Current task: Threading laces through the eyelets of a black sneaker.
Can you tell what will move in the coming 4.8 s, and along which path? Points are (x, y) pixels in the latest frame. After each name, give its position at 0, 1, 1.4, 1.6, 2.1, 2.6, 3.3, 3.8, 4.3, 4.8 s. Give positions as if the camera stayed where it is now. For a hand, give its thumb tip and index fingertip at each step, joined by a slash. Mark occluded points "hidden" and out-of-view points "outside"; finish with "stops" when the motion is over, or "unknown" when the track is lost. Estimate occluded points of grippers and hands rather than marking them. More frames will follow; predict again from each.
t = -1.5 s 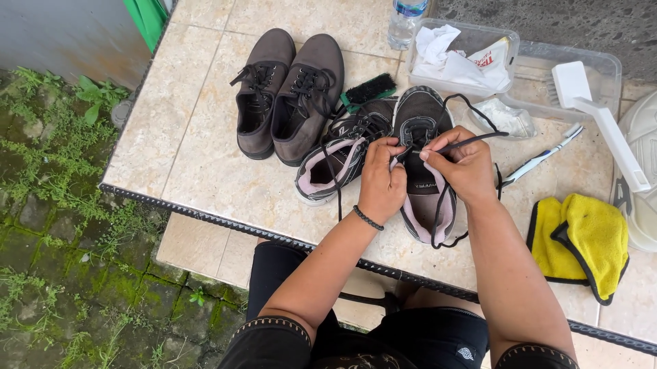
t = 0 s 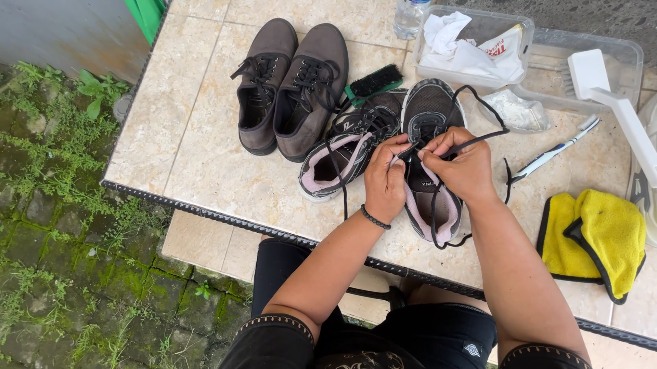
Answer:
black shoelace: (467, 142) (474, 146) (471, 149) (470, 148) (472, 144) (474, 144) (444, 150) (449, 147) (451, 144) (445, 145)
left hand: (395, 159)/(410, 147) (400, 164)/(405, 162) (396, 163)/(402, 162) (405, 164)/(407, 162) (419, 143)/(419, 135) (402, 127)/(402, 133) (252, 110)/(258, 107) (425, 142)/(432, 136) (406, 143)/(419, 138) (417, 144)/(419, 139)
right hand: (423, 155)/(435, 158) (427, 150)/(446, 151) (422, 149)/(440, 152) (420, 149)/(437, 150) (427, 150)/(441, 143) (437, 150)/(445, 141) (427, 158)/(439, 144) (446, 142)/(447, 142) (496, 121)/(459, 117) (436, 144)/(446, 123)

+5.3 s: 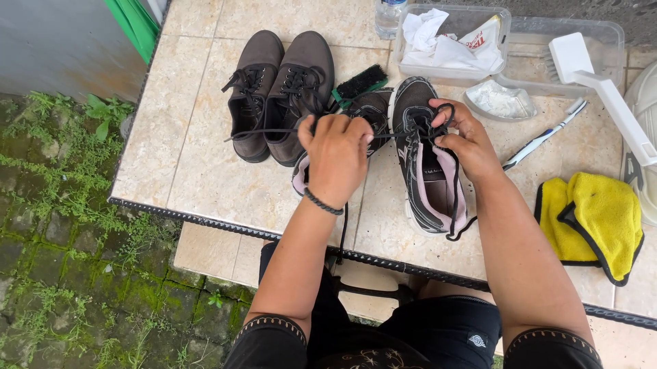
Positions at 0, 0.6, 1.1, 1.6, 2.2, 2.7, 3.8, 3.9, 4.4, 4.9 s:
left hand: (366, 138)/(365, 141) (365, 143)/(369, 130) (392, 140)/(391, 144) (361, 156)/(362, 160) (405, 140)/(403, 144) (395, 147)/(395, 147) (419, 150)/(399, 150) (409, 150)/(399, 151) (405, 148)/(397, 153) (394, 153)/(389, 159)
right hand: (433, 141)/(433, 127) (430, 143)/(440, 124) (428, 143)/(440, 116) (428, 146)/(435, 117) (447, 143)/(445, 129) (457, 125)/(457, 124) (446, 135)/(443, 137) (450, 135)/(445, 138) (450, 141)/(447, 142) (448, 152)/(451, 149)

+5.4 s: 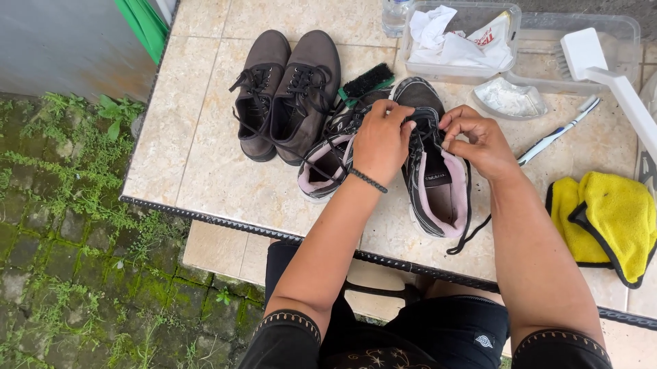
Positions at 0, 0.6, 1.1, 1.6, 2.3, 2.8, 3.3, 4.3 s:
black shoelace: (431, 133) (429, 135) (429, 136) (426, 136) (430, 137) (428, 136) (418, 137) (419, 138)
left hand: (409, 121)/(409, 114) (415, 121)/(410, 128) (418, 132)/(413, 129) (405, 130)/(410, 128) (422, 114)/(416, 122) (418, 120)/(415, 122) (432, 167)/(402, 131) (424, 167)/(406, 138)
right hand: (442, 148)/(445, 146) (438, 149)/(441, 147) (440, 147)/(441, 145) (441, 147)/(443, 145) (437, 145)/(440, 143) (440, 143)/(440, 139) (429, 138)/(427, 131) (432, 149)/(438, 140)

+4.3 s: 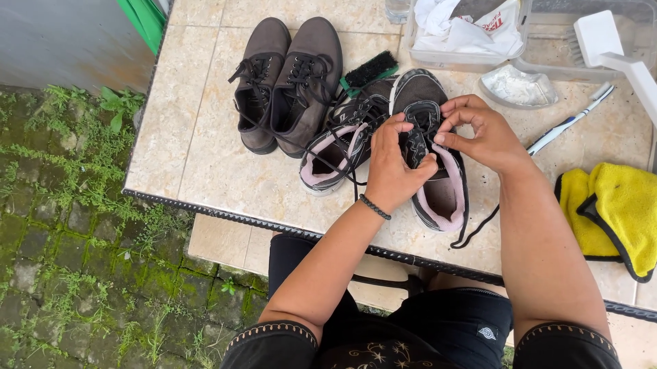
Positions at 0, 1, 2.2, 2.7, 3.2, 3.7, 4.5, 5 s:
left hand: (429, 160)/(410, 129) (426, 159)/(407, 136) (405, 141)/(401, 141) (408, 134)/(411, 130) (418, 138)/(413, 134) (420, 134)/(417, 132) (408, 142)/(396, 152) (346, 101)/(346, 108)
right hand: (437, 140)/(443, 132) (443, 142)/(444, 140) (440, 135)/(443, 135) (439, 136)/(441, 136) (440, 136)/(444, 137) (450, 128)/(450, 132) (459, 122)/(459, 128) (456, 121)/(458, 128)

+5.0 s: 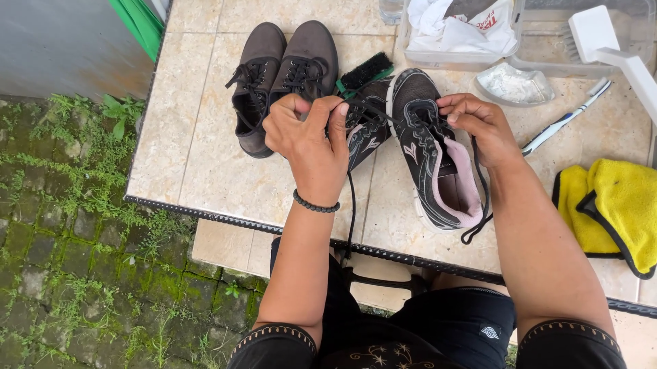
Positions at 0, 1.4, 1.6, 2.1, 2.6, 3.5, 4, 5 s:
black sneaker with pink lining: (433, 150) (433, 153) (431, 151) (430, 173) (431, 154) stops
black shoelace: (411, 124) (449, 121) (442, 117) (454, 119) (425, 130) (430, 143) (429, 142) (432, 135)
left hand: (339, 104)/(339, 110) (426, 140)/(434, 133) (397, 137)/(409, 132) (454, 127)/(456, 111) (432, 139)/(418, 134) (427, 145)/(424, 148) stops
right hand: (451, 120)/(453, 126) (459, 104)/(443, 108) (474, 94)/(456, 102) (430, 127)/(425, 127) (436, 162)/(440, 132) (446, 141)/(446, 141) (445, 141)/(446, 140) (446, 138)/(444, 136)

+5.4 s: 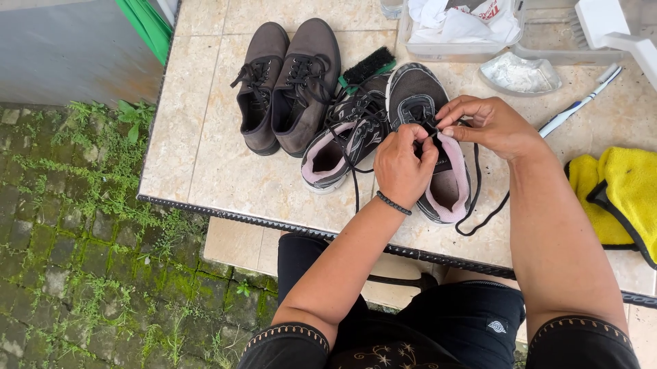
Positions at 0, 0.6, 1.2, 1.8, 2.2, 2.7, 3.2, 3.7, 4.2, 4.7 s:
black shoelace: (431, 128) (432, 126) (437, 129) (443, 124) (449, 122) (449, 122) (448, 123) (451, 128) (450, 133) (452, 122)
left hand: (426, 141)/(421, 139) (429, 136)/(425, 127) (436, 165)/(417, 149) (420, 165)/(420, 158) (418, 165)/(420, 159) (415, 167)/(401, 153) (418, 167)/(393, 147) (418, 167)/(396, 145) stops
right hand: (441, 135)/(440, 125) (437, 133)/(437, 124) (447, 119)/(446, 120) (448, 129)/(439, 120) (478, 95)/(472, 89) (488, 84)/(482, 84) (465, 95)/(458, 106) (476, 93)/(472, 104) (446, 123)/(449, 122) (506, 85)/(506, 74)

